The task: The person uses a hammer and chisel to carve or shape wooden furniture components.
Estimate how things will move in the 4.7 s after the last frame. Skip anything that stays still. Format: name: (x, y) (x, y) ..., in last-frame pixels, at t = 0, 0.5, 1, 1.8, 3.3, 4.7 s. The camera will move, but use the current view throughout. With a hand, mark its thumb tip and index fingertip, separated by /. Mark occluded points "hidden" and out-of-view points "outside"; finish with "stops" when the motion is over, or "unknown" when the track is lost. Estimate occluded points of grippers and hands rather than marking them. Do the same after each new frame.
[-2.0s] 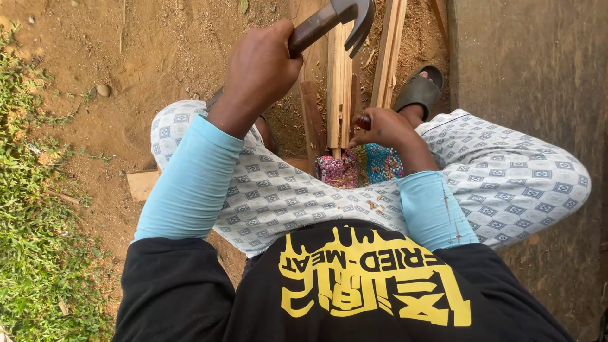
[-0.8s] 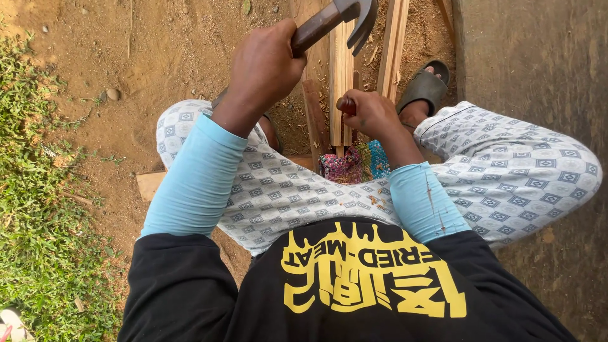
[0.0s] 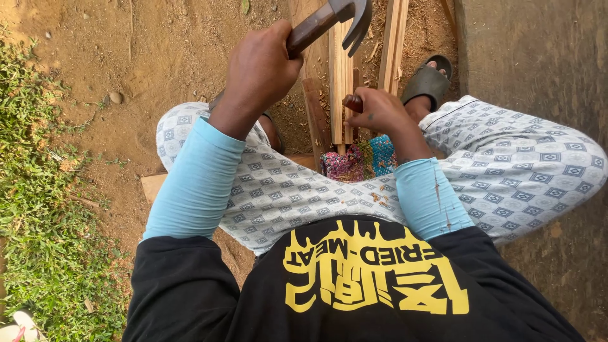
chisel with brown handle: (351, 106) (350, 101) (348, 103) (382, 80) (382, 111) (366, 129)
right hand: (349, 124)/(355, 105) (346, 111)/(359, 98) (347, 118)/(359, 103) (366, 63)/(376, 71) (370, 100)/(378, 107) (351, 120)/(360, 123)

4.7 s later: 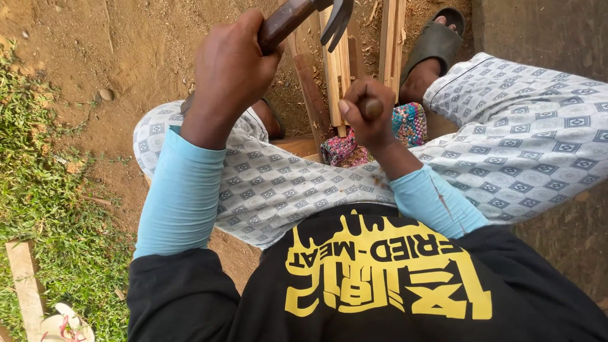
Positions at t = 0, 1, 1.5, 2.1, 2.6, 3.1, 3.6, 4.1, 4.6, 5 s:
claw hammer with wooden handle: (274, 30) (273, 24) (275, 29) (278, 24) outside outside outside (301, 22) (321, 73) (318, 77)
chisel with brown handle: (362, 111) (351, 59) (349, 64) (344, 48) (340, 48) (342, 47) (347, 53) (350, 89) (340, 98) (336, 99)
left hand: (279, 45)/(261, 42) (282, 41)/(258, 44) (282, 45)/(263, 42) (287, 40)/(263, 42) (300, 18)/outside (297, 19)/(288, 4) (293, 19)/(279, 8) (306, 44)/(291, 35) (316, 82)/(305, 74) (313, 85)/(302, 77)
right hand: (344, 103)/(355, 106) (328, 44)/(342, 58) (328, 48)/(339, 60) (329, 22)/(332, 27) (324, 22)/(329, 17) (325, 23)/(331, 11) (337, 45)/(336, 22) (331, 95)/(342, 77) (328, 104)/(333, 93) (326, 107)/(325, 98)

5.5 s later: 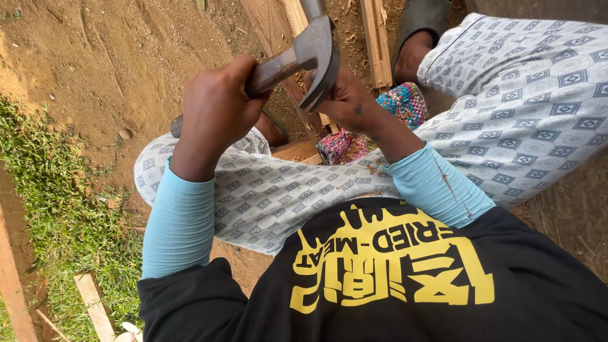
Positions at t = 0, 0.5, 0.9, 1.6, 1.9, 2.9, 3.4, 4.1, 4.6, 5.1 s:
claw hammer with wooden handle: (267, 76) (282, 94) (276, 93) (281, 93) stops
chisel with brown handle: (316, 91) (317, 105) (315, 104) (311, 108) (322, 104) (322, 102) (319, 99) (323, 98) (324, 97) (335, 98)
left hand: (271, 87)/(255, 79) (275, 100)/(267, 97) (276, 101)/(263, 94) (274, 99)/(266, 93) (273, 100)/(265, 95) (276, 97)/(267, 92) (280, 100)/(269, 93) stops
right hand: (309, 105)/(309, 90) (304, 112)/(305, 105) (304, 114)/(304, 108) (303, 119)/(299, 109) (310, 109)/(309, 95) (307, 100)/(305, 88) (304, 105)/(302, 95) (305, 100)/(302, 84) (304, 98)/(305, 84) (318, 93)/(320, 78)

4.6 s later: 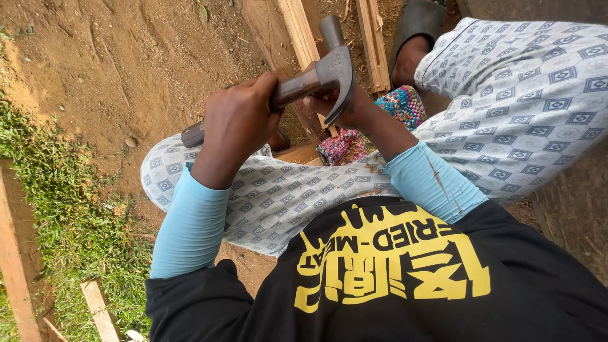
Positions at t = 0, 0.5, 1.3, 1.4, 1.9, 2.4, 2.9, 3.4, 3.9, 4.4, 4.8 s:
claw hammer with wooden handle: (286, 93) (286, 93) (286, 91) (285, 90) (273, 74) (254, 63) (257, 69) (248, 66) (248, 64) stops
chisel with brown handle: (326, 100) (336, 101) (322, 100) (321, 99) (341, 52) (324, 33) (314, 26) (326, 24) (331, 20) (316, 36) (312, 38)
left hand: (283, 102)/(272, 94) (282, 104)/(270, 97) (283, 100)/(270, 93) (283, 100)/(268, 93) (275, 86)/(257, 83) (262, 77)/(243, 73) (264, 81)/(247, 76) (254, 82)/(236, 79) (253, 80)/(236, 77) (256, 78)/(238, 77) (257, 76)/(238, 75)
right hand: (306, 101)/(307, 87) (319, 96)/(321, 82) (311, 104)/(311, 97) (312, 105)/(313, 99) (326, 61)/(321, 32) (299, 22)/(300, 17) outside/(290, 5) (312, 1)/outside (314, 7)/(314, 1) (299, 41)/(298, 14) (287, 28)/(287, 21)

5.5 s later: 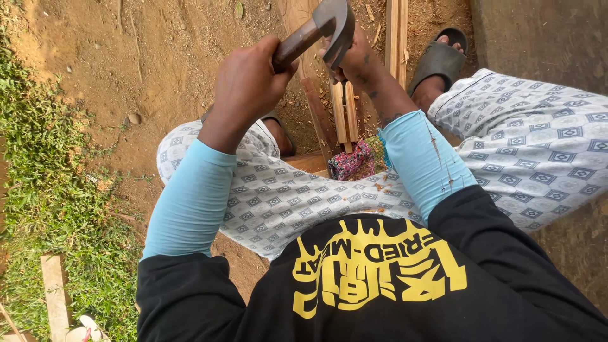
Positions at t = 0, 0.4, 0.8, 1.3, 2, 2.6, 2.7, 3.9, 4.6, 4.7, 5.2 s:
claw hammer with wooden handle: (289, 50) (282, 50) (279, 22) (286, 29) (294, 37) (278, 30) (271, 29) (279, 44) (300, 48) (297, 40) (296, 28)
chisel with brown handle: (339, 63) (342, 68) (348, 61) (345, 63) (345, 63) (357, 91) (355, 93) (357, 73) (348, 74) stops
left hand: (293, 65)/(277, 61) (279, 65)/(272, 57) (293, 30)/(280, 20) (287, 19)/(274, 26) (285, 45)/(281, 40) (272, 38)/(265, 36) (266, 38)/(261, 33) (279, 49)/(267, 50) (296, 47)/(288, 45) (296, 43)/(287, 41) (298, 35)/(290, 33)
right hand: (321, 50)/(325, 36) (318, 55)/(324, 55) (324, 42)/(336, 47) (321, 46)/(333, 49) (320, 43)/(334, 49) (335, 95)/(349, 92) (337, 92)/(354, 92) (334, 57)/(345, 65) (322, 55)/(335, 54) (321, 56)/(334, 59) (324, 49)/(338, 51)

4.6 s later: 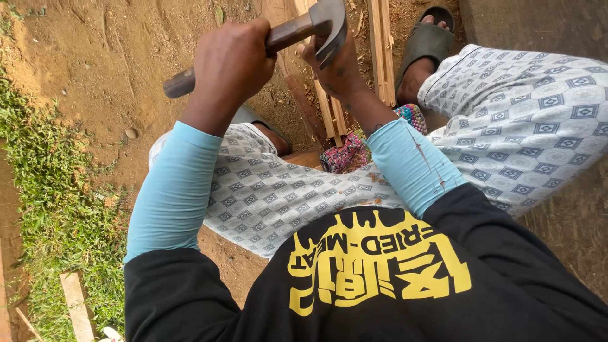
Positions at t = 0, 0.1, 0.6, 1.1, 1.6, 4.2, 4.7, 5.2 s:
claw hammer with wooden handle: (274, 41) (270, 33) (267, 20) (264, 22) (263, 33) hidden (250, 13) (255, 21)
chisel with brown handle: (327, 63) (326, 61) (327, 59) (324, 54) (340, 79) (329, 69) (341, 54) (333, 60)
left hand: (269, 41)/(261, 40) (268, 36)/(259, 35) (270, 28)/(261, 26) (269, 32)/(264, 22) (259, 43)/(254, 41) unknown
right hand: (298, 46)/(312, 44) (298, 48)/(312, 49) (301, 40)/(316, 41) (298, 34)/(308, 34) (327, 87)/(343, 84) (312, 68)/(325, 66) (322, 51)/(339, 52) (309, 49)/(322, 55)

